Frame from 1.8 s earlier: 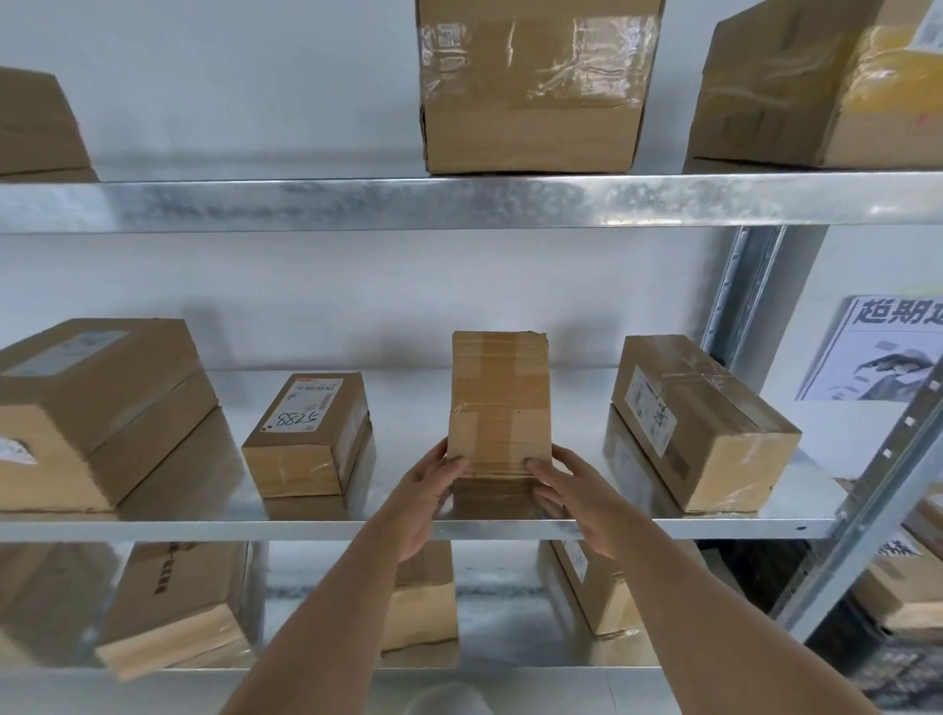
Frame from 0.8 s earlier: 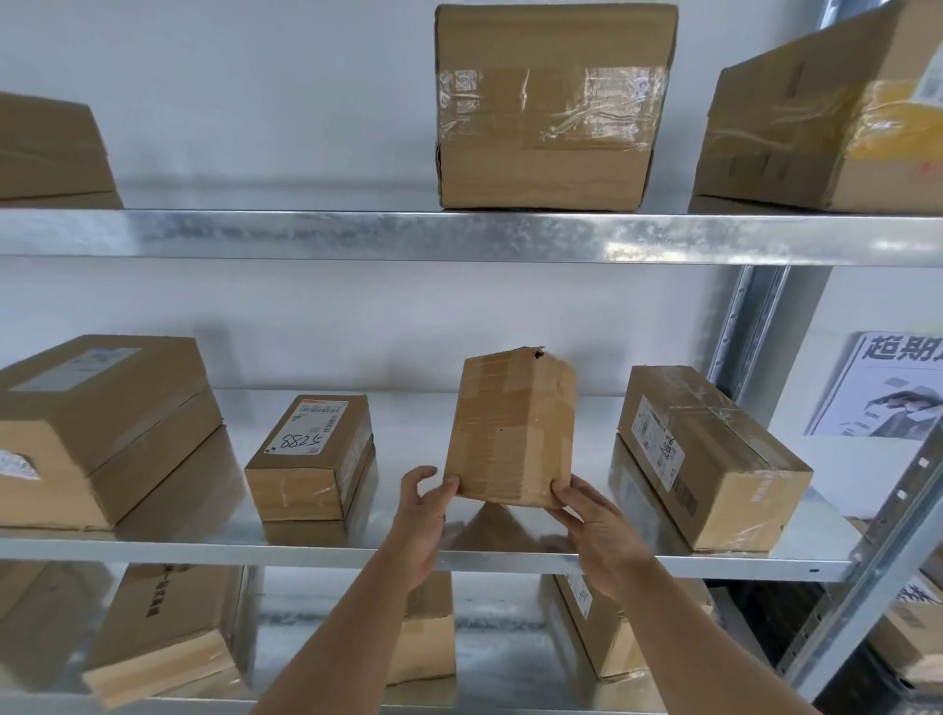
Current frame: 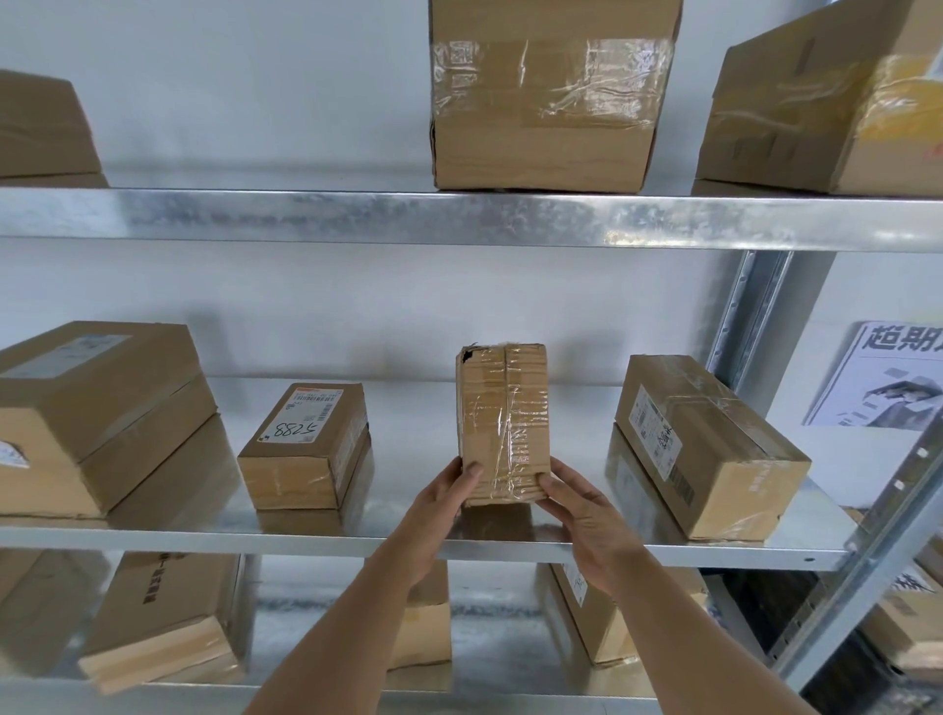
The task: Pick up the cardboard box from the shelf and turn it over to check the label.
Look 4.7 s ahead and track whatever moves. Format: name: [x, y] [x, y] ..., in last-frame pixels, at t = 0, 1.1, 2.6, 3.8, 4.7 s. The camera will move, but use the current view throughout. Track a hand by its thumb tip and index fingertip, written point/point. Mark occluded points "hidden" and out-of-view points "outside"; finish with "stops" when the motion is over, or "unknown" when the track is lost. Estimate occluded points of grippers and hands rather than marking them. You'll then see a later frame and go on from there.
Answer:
small taped cardboard box with numbered label: [504, 423] [511, 416] [503, 421] [507, 448] [502, 447]
left hand: [484, 461]/[486, 453] [469, 454]/[477, 464] [460, 451]/[480, 448] [493, 476]/[485, 452] [492, 480]/[476, 458]
right hand: [539, 481]/[532, 458] [540, 478]/[540, 466] [531, 488]/[538, 478] [530, 485]/[543, 471] [523, 469]/[531, 432]

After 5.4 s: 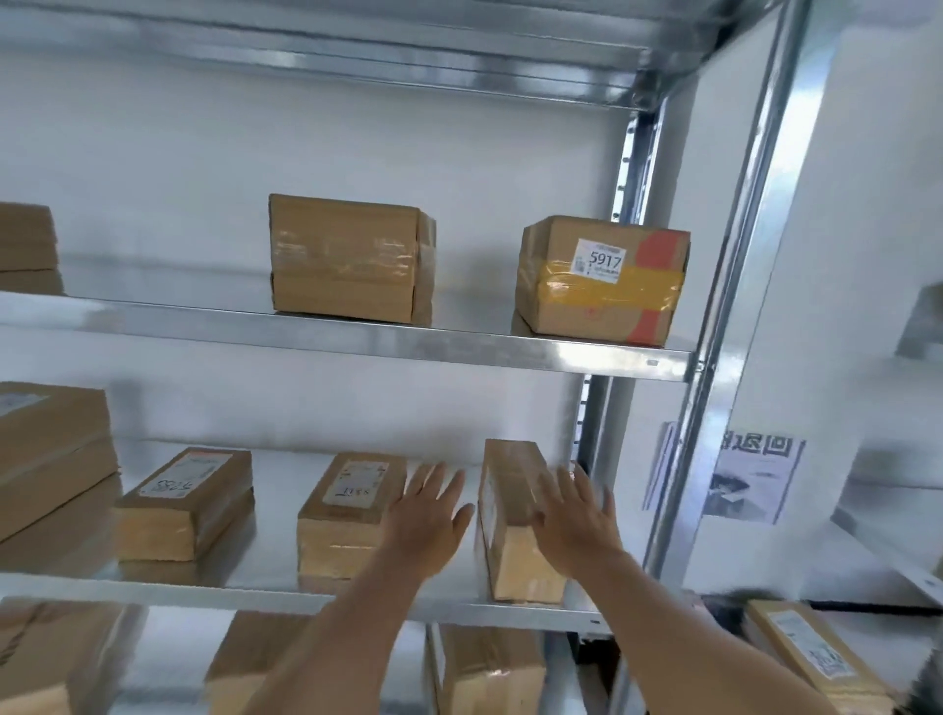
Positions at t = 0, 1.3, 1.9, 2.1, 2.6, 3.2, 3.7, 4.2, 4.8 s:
long cardboard box with white print and barcode: [519, 519] [526, 482] [524, 485] [523, 484] [528, 488] [537, 498] [536, 497] [534, 497] [546, 490]
left hand: [470, 496]/[459, 465] [510, 544]/[509, 509] [504, 535]/[499, 516] [504, 533]/[498, 516] [481, 539]/[494, 521] [512, 549]/[516, 518] [509, 550]/[512, 517] [505, 553]/[502, 518] [520, 517]/[523, 513]
right hand: [535, 502]/[540, 462] [550, 546]/[543, 512] [546, 556]/[549, 527] [543, 555]/[547, 523] [535, 538]/[578, 515] [555, 552]/[573, 532] [554, 553]/[571, 530] [556, 544]/[565, 523] [561, 540]/[567, 522]

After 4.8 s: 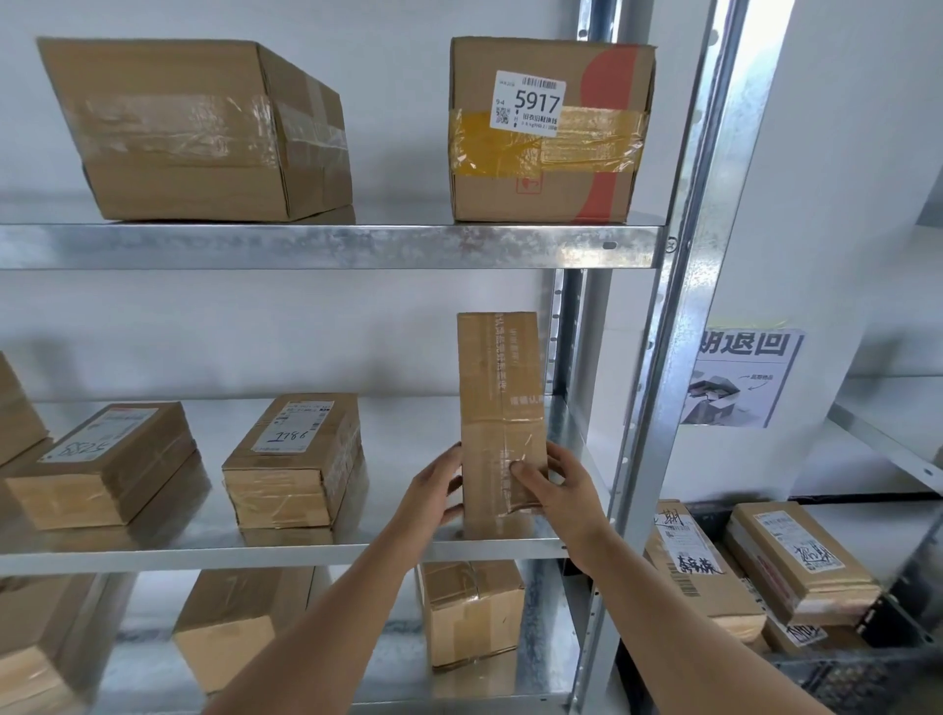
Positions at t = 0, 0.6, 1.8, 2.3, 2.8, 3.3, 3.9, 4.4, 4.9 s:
long cardboard box with white print and barcode: [502, 414] [506, 415] [495, 420] [495, 415] [495, 415] [502, 450] stops
left hand: [469, 447]/[478, 441] [485, 466]/[477, 437] [453, 445]/[466, 444] [470, 472]/[467, 441] [471, 467]/[465, 445] [476, 446]/[478, 441] [469, 444]/[453, 440] [457, 511]/[433, 464] [444, 653]/[426, 598]
right hand: [517, 468]/[526, 448] [519, 467]/[532, 446] [519, 484]/[527, 470] [519, 481]/[528, 462] [518, 478]/[531, 457] [528, 447]/[543, 452] [530, 447]/[547, 445] [497, 518]/[520, 455] [464, 658]/[479, 596]

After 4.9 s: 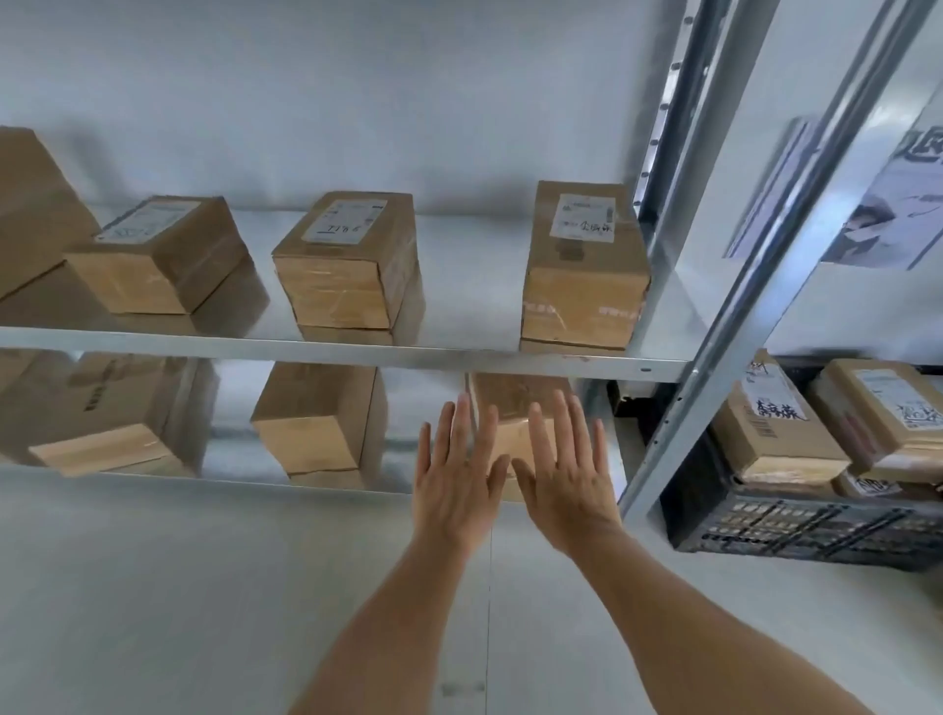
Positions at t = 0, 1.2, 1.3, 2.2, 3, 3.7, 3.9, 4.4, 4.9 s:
creased cardboard box labelled 7786: [514, 427] [518, 419] [515, 419] [512, 501] [513, 499] [481, 501] [507, 495] [514, 505] [519, 502]
left hand: [504, 454]/[486, 407] [495, 415]/[490, 396] [494, 415]/[487, 400] [496, 550]/[491, 500] [494, 530]/[481, 485] [451, 496]/[413, 469] [472, 500]/[445, 474] [459, 506]/[464, 487] [471, 514]/[464, 485]
right hand: [523, 461]/[542, 410] [532, 413]/[548, 404] [535, 413]/[544, 416] [529, 562]/[554, 512] [541, 531]/[575, 505] [488, 523]/[532, 519] [550, 526]/[569, 509] [568, 532]/[567, 515] [586, 519]/[575, 513]

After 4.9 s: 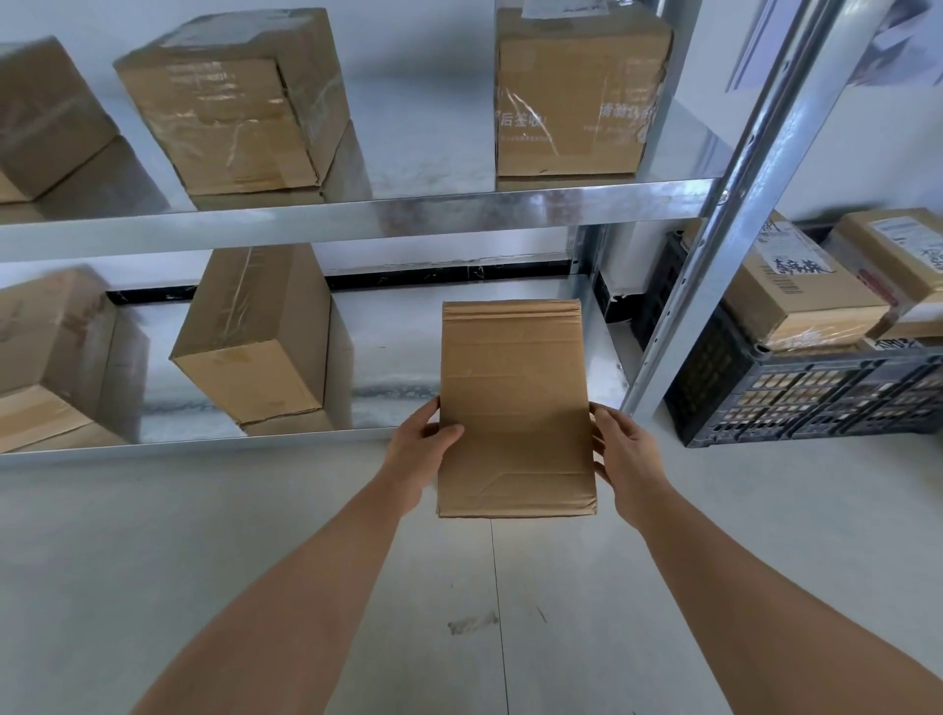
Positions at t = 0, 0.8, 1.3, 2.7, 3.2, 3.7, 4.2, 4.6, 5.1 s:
creased cardboard box labelled 7786: [516, 408] [513, 405] [501, 413] [486, 407] [510, 414] [512, 413] [511, 414] [525, 366] [537, 324]
left hand: [460, 429]/[448, 400] [449, 391]/[458, 396] [438, 407]/[433, 397] [412, 406]/[416, 410] [459, 429]/[453, 408] [458, 431]/[455, 409] [442, 408]/[454, 434] [477, 393]/[480, 365] [487, 323]/[484, 307]
right hand: [597, 414]/[584, 408] [562, 414]/[569, 411] [568, 429]/[564, 426] [512, 422]/[545, 414] [578, 433]/[581, 424] [578, 432]/[580, 425] [569, 434]/[570, 448] [589, 383]/[586, 375] [595, 322]/[583, 324]

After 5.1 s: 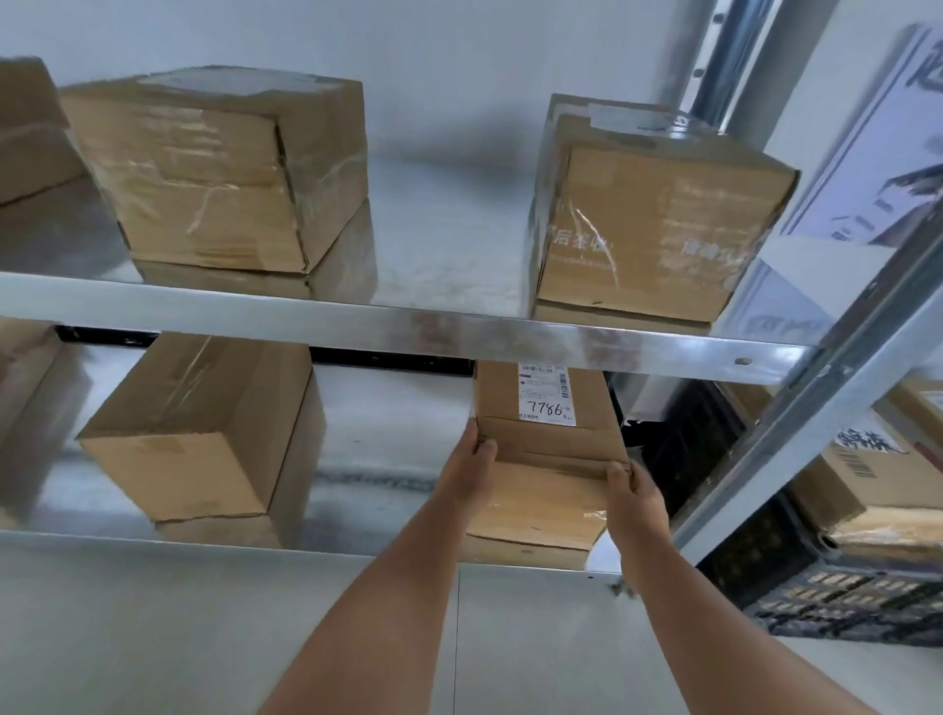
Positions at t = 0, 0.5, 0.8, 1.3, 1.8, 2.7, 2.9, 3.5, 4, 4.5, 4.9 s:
long plain cardboard box with taped seam: [200, 425] [200, 425] [200, 425] [200, 425] [188, 428] [160, 517] [164, 518] [162, 518] [165, 526] [180, 519] [186, 530]
left hand: [487, 444]/[484, 421] [460, 428]/[443, 378] [312, 396]/[297, 342] [96, 379]/[113, 333] [100, 409]/[125, 386] [12, 605]/[53, 571] [13, 610]/[57, 570] outside/[59, 566] outside/[40, 582] [13, 551]/[42, 557] [47, 568]/[83, 540]
right hand: [618, 465]/[601, 465] [559, 471]/[583, 421] [439, 431]/[467, 376] [161, 397]/[212, 352] [185, 409]/[239, 381] [124, 612]/[187, 585] [128, 613]/[190, 585] [144, 596]/[190, 578] [173, 584]/[267, 561] [150, 596]/[245, 564] [164, 615]/[233, 583]

